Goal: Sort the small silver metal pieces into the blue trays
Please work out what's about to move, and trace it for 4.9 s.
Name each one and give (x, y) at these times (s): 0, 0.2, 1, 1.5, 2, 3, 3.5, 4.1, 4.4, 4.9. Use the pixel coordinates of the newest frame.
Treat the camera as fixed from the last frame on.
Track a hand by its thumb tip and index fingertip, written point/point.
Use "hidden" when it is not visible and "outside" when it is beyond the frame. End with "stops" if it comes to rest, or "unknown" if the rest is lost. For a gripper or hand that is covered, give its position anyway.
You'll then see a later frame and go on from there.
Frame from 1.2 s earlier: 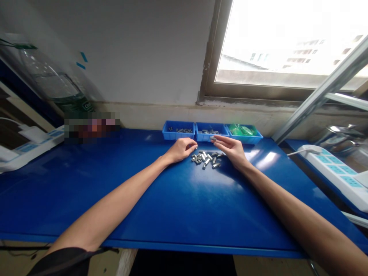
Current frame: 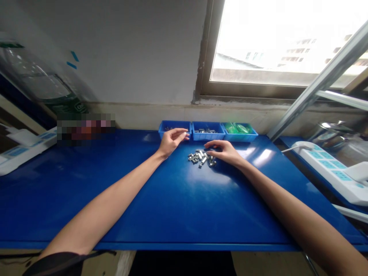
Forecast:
short silver metal piece: hidden hidden (194, 146) (192, 141) (179, 127) hidden hidden hidden hidden hidden
left hand: (187, 134)/(188, 131) (193, 141)/(195, 141) (193, 147)/(195, 147) (193, 144)/(193, 141) (181, 127)/(176, 126) (200, 157)/(197, 150) (198, 150)/(191, 150) (194, 141)/(185, 146) stops
right hand: (208, 152)/(205, 147) (208, 154)/(205, 149) (211, 145)/(210, 141) (207, 148)/(207, 148) (209, 145)/(210, 144) (215, 143)/(215, 128) (214, 143)/(212, 136) (215, 142)/(212, 137) stops

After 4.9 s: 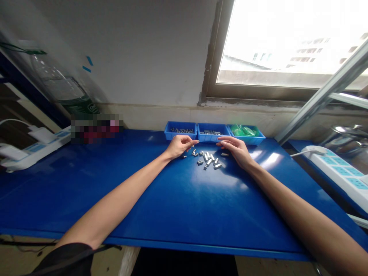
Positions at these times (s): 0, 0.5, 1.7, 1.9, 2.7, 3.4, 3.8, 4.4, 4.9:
left hand: (200, 143)/(192, 147) (200, 144)/(196, 145) (200, 149)/(201, 148) (200, 151)/(200, 149) (202, 147)/(196, 149) (198, 142)/(196, 138) (194, 136)/(192, 127) (198, 149)/(198, 149) (198, 149)/(198, 149)
right hand: (221, 142)/(218, 140) (221, 142)/(218, 141) (222, 154)/(223, 151) (223, 155)/(224, 156) (222, 144)/(222, 128) (220, 146)/(218, 140) (219, 147)/(217, 141) (212, 154)/(210, 150) (213, 153)/(210, 149)

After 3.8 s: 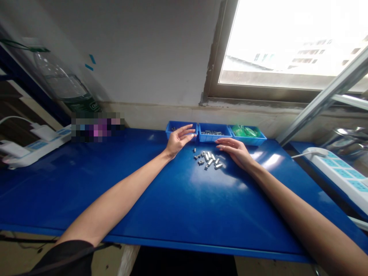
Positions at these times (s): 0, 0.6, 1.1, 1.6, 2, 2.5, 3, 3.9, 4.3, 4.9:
long silver metal cylinder: hidden hidden hidden hidden hidden hidden (212, 153) (217, 143) hidden hidden
short silver metal piece: hidden (198, 148) (198, 148) (197, 144) (196, 141) (191, 132) hidden hidden hidden hidden
short silver metal piece: hidden hidden hidden hidden hidden hidden hidden hidden (201, 148) (189, 127)
left hand: (195, 136)/(193, 127) (199, 149)/(199, 149) (199, 149)/(198, 149) (198, 145)/(202, 144) (197, 139)/(197, 143) (192, 131)/(190, 125) (204, 153)/(206, 152) (203, 153)/(206, 151) (202, 150)/(202, 149) (190, 131)/(188, 125)
right hand: (220, 147)/(218, 141) (213, 154)/(211, 150) (214, 153)/(211, 150) (214, 153)/(211, 149) (214, 153)/(211, 150) (213, 155)/(210, 150) (212, 153)/(211, 152) (219, 147)/(218, 141) (222, 144)/(221, 133) (218, 146)/(216, 144)

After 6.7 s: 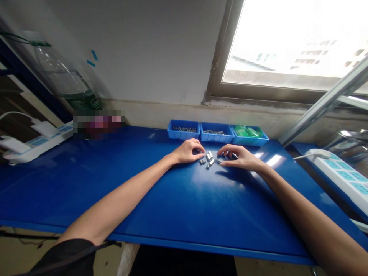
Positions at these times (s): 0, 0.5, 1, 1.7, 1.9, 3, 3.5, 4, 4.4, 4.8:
long silver metal cylinder: (220, 161) (223, 152) hidden hidden hidden hidden hidden hidden hidden hidden
long silver metal cylinder: (210, 154) (210, 154) (210, 154) (210, 154) (210, 154) (218, 151) hidden hidden hidden hidden
short silver metal piece: hidden (203, 148) (201, 141) (190, 124) hidden hidden hidden hidden hidden hidden
left hand: (204, 155)/(205, 154) (204, 150)/(204, 149) (203, 142)/(200, 143) (191, 128)/(190, 121) (193, 131)/(194, 126) (202, 152)/(203, 151) (203, 152)/(202, 151) (202, 150)/(203, 148) (201, 145)/(207, 143) (190, 129)/(190, 128)
right hand: (220, 164)/(218, 156) (219, 154)/(219, 152) (223, 145)/(222, 132) (217, 151)/(214, 143) (215, 154)/(209, 147) (218, 150)/(218, 149) (227, 143)/(227, 131) (225, 144)/(223, 136) (224, 145)/(221, 139) (215, 155)/(212, 151)

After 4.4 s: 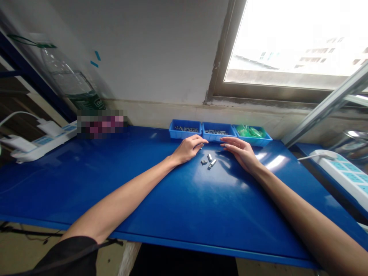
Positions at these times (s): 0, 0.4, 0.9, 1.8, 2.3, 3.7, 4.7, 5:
long silver metal cylinder: (213, 162) (213, 162) (212, 159) (222, 136) hidden hidden hidden hidden
long silver metal cylinder: (209, 157) (209, 157) (210, 156) (209, 153) (209, 153) (216, 151) hidden hidden
left hand: (202, 145)/(208, 143) (191, 129)/(192, 128) (195, 132)/(196, 131) (202, 149)/(204, 148) (203, 149)/(206, 148) (205, 144)/(201, 142) (207, 156)/(206, 156) (206, 152)/(204, 153)
right hand: (225, 145)/(223, 139) (217, 155)/(214, 151) (213, 164)/(208, 159) (226, 147)/(224, 137) (222, 150)/(220, 137) (217, 152)/(214, 153) (224, 150)/(225, 131) (224, 149)/(222, 137)

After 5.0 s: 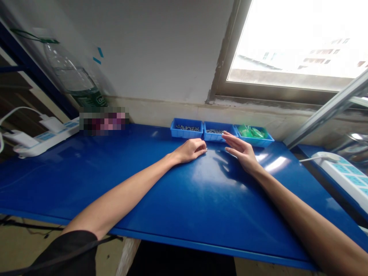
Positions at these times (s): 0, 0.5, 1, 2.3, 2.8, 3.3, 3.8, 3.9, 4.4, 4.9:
short silver metal piece: (205, 149) (198, 132) (188, 124) hidden hidden hidden hidden hidden hidden hidden
short silver metal piece: (209, 149) (208, 149) hidden (209, 151) (220, 144) hidden hidden hidden hidden hidden
short silver metal piece: hidden (203, 151) (203, 151) (203, 151) (204, 150) (203, 148) (205, 145) (205, 145) (208, 142) (195, 124)
left hand: (207, 151)/(205, 152) (201, 132)/(197, 134) (190, 122)/(188, 128) (204, 137)/(202, 145) (206, 152)/(208, 153) (206, 151)/(209, 150) (204, 148)/(210, 146) (203, 147)/(209, 145) (206, 150)/(211, 147) (199, 139)/(202, 132)
right hand: (225, 149)/(223, 136) (219, 151)/(217, 150) (214, 160)/(206, 147) (213, 156)/(207, 153) (222, 148)/(221, 142) (223, 149)/(225, 129) (223, 150)/(218, 139) (223, 150)/(218, 142) (219, 153)/(213, 152) (219, 153)/(213, 152)

